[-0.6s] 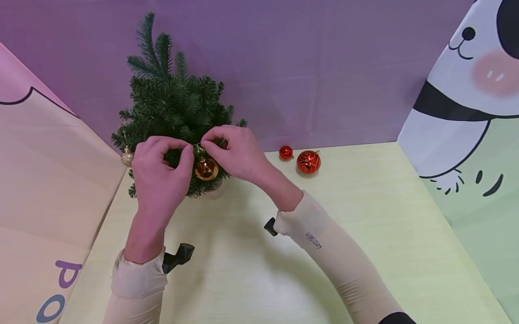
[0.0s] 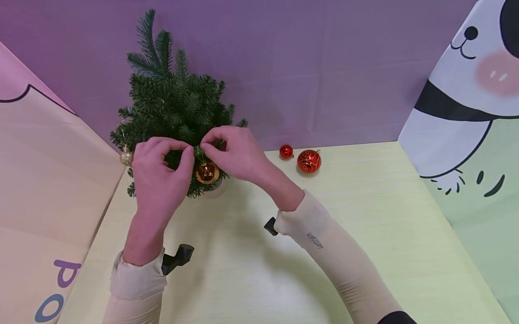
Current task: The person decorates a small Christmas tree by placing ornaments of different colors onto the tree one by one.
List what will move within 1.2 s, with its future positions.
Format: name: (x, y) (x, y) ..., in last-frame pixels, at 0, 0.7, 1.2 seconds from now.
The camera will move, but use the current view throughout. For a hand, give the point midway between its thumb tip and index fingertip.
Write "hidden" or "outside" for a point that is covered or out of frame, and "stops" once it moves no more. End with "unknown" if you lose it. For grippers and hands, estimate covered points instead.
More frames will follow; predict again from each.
right hand: (198, 148) (208, 154) (231, 158)

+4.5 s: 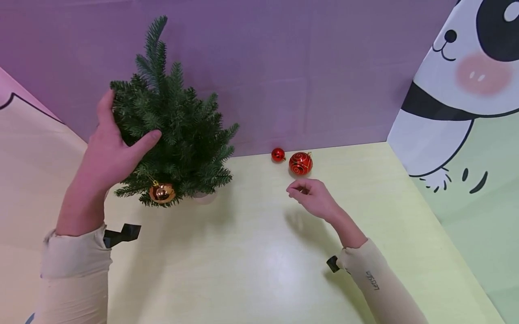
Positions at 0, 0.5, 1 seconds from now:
right hand: (280, 191) (290, 182) (299, 168)

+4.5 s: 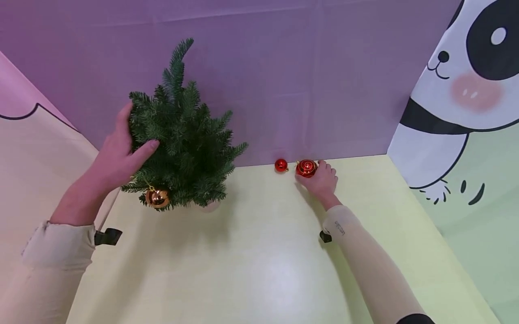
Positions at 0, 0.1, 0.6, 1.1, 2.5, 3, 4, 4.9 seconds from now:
large red ornament with gold swirls: (306, 169) (307, 168) (309, 167) (317, 168) (307, 171) (304, 173) (292, 170) (279, 169)
right hand: (300, 169) (300, 170) (301, 170) (309, 169) (298, 173) (294, 174) (284, 172) (271, 170)

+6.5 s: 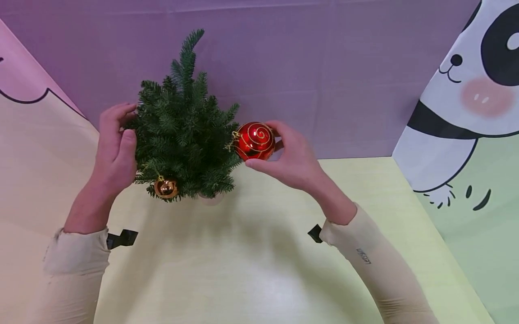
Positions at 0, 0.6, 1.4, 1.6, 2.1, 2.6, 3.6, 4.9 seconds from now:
large red ornament with gold swirls: (255, 142) (248, 141) (231, 144) (227, 146) (216, 146) (211, 148) (210, 160) (205, 175)
left hand: (130, 118) (142, 121) (143, 124) (143, 124) (139, 129) (156, 147) (177, 158) (170, 158)
right hand: (247, 146) (241, 144) (225, 146) (222, 147) (211, 147) (206, 149) (206, 160) (201, 174)

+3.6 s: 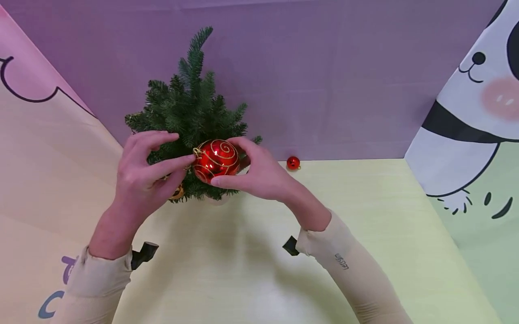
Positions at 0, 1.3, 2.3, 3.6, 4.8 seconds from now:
large red ornament with gold swirls: (217, 162) (211, 177) (210, 190) (202, 187) (199, 186)
right hand: (213, 161) (208, 175) (193, 170) (191, 164) (187, 159)

